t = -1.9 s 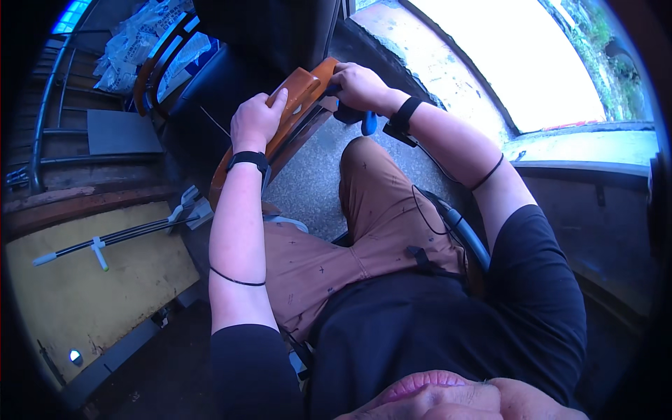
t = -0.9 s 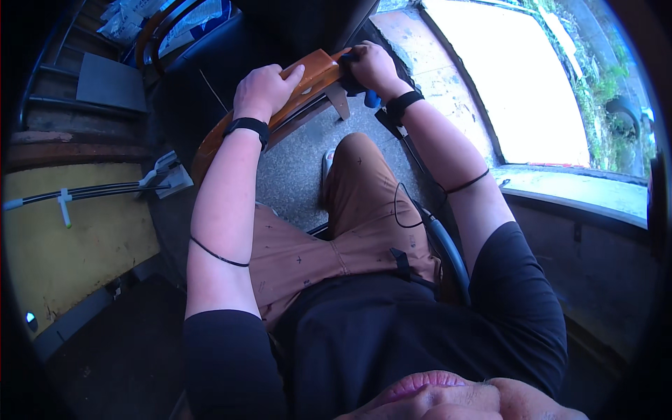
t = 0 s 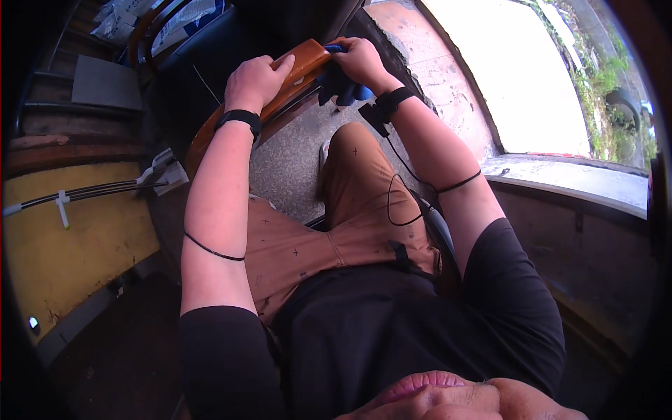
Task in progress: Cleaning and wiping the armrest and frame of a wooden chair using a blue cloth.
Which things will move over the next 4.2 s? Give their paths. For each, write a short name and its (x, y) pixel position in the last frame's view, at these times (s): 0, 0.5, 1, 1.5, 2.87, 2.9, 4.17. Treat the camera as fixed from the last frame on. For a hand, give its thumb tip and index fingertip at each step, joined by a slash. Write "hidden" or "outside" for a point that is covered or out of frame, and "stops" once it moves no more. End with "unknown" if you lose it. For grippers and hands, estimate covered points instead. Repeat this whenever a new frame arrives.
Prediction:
blue cleaning cloth: (338, 82) (332, 80) (334, 90) (340, 85) (330, 110) (332, 110) (336, 83)
right hand: (331, 51)/(329, 46) (325, 70)/(325, 58) (329, 40)/(333, 40) (329, 53)/(326, 43) (312, 96)/(307, 81) (313, 98)/(308, 83) (333, 63)/(341, 55)

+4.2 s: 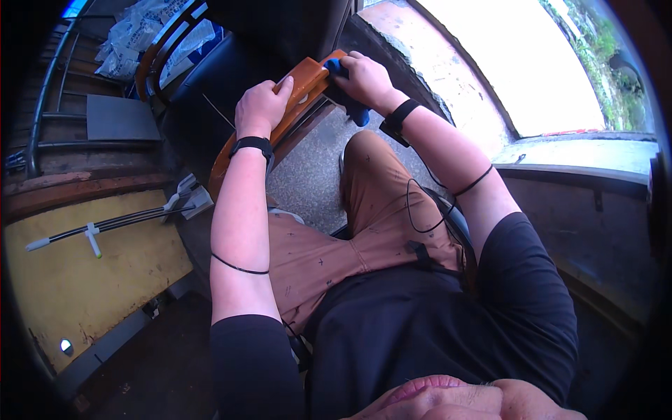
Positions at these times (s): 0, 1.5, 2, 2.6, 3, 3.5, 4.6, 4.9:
blue cleaning cloth: (344, 94) (347, 76) (342, 82) (358, 90) (334, 96) (331, 97) (327, 99) (343, 97)
right hand: (338, 75)/(345, 67) (344, 65)/(347, 56) (338, 59)/(343, 51) (346, 66)/(348, 58) (332, 67)/(332, 62) (324, 73)/(326, 68) (324, 74)/(335, 78) (338, 68)/(349, 72)

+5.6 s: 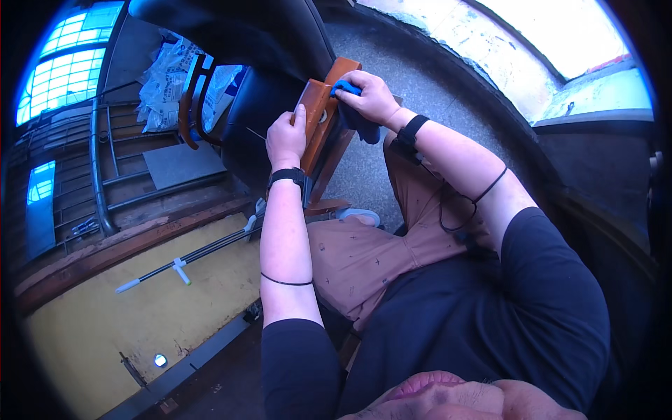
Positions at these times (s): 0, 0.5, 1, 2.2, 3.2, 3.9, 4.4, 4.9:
blue cleaning cloth: (356, 114) (358, 112) (366, 102) (364, 109) (377, 105) (366, 102) (371, 97) (367, 101)
right hand: (336, 94)/(341, 88) (335, 91)/(337, 83) (332, 76)/(336, 68) (339, 90)/(346, 81) (353, 85)/(359, 76) (327, 81)/(340, 72) (340, 76)/(349, 73) (337, 84)/(339, 67)

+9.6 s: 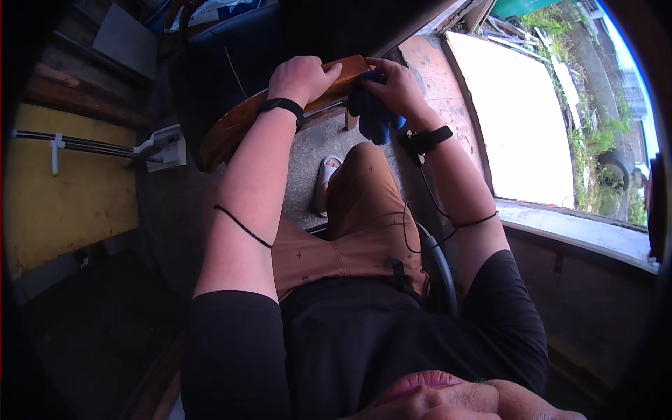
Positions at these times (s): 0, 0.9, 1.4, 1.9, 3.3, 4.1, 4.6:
blue cleaning cloth: (373, 108) (389, 92) (378, 105) (373, 98) (367, 110) (329, 127) (336, 116)
left hand: (337, 65)/(317, 78) (338, 66)/(319, 77) (340, 66)/(321, 77) (338, 67)/(320, 77) (330, 70)/(318, 67) (310, 75)/(288, 90) (306, 72)/(286, 87)
right hand: (368, 80)/(371, 70) (383, 60)/(387, 57) (377, 66)/(382, 61) (368, 66)/(369, 61) (369, 72)/(373, 69) (336, 88)/(343, 87) (352, 86)/(356, 87)

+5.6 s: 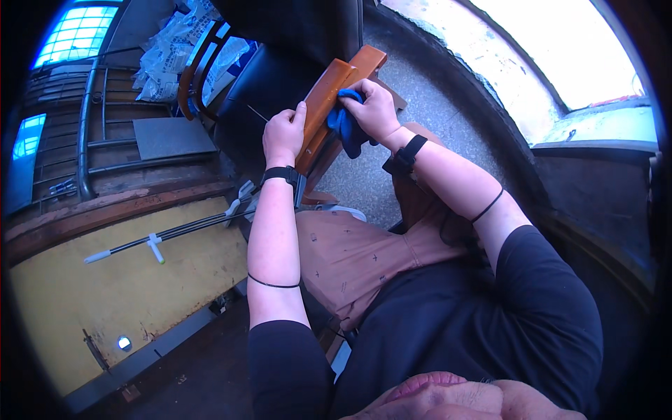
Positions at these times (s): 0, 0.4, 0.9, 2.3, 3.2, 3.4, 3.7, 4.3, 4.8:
blue cleaning cloth: (346, 124) (344, 132) (337, 131) (354, 128) (365, 87) (360, 87) (370, 81) stops
left hand: (302, 102)/(299, 119) (303, 99)/(301, 117) (303, 98)/(302, 120) (304, 96)/(305, 117) (314, 102)/(305, 97) (320, 111)/(308, 92) (323, 115)/(313, 90) stops
right hand: (345, 90)/(352, 86) (338, 97)/(343, 96) (332, 111)/(339, 110) (343, 99)/(344, 95) (336, 57)/(330, 55) (345, 51)/(343, 42) (364, 44)/(361, 38) stops

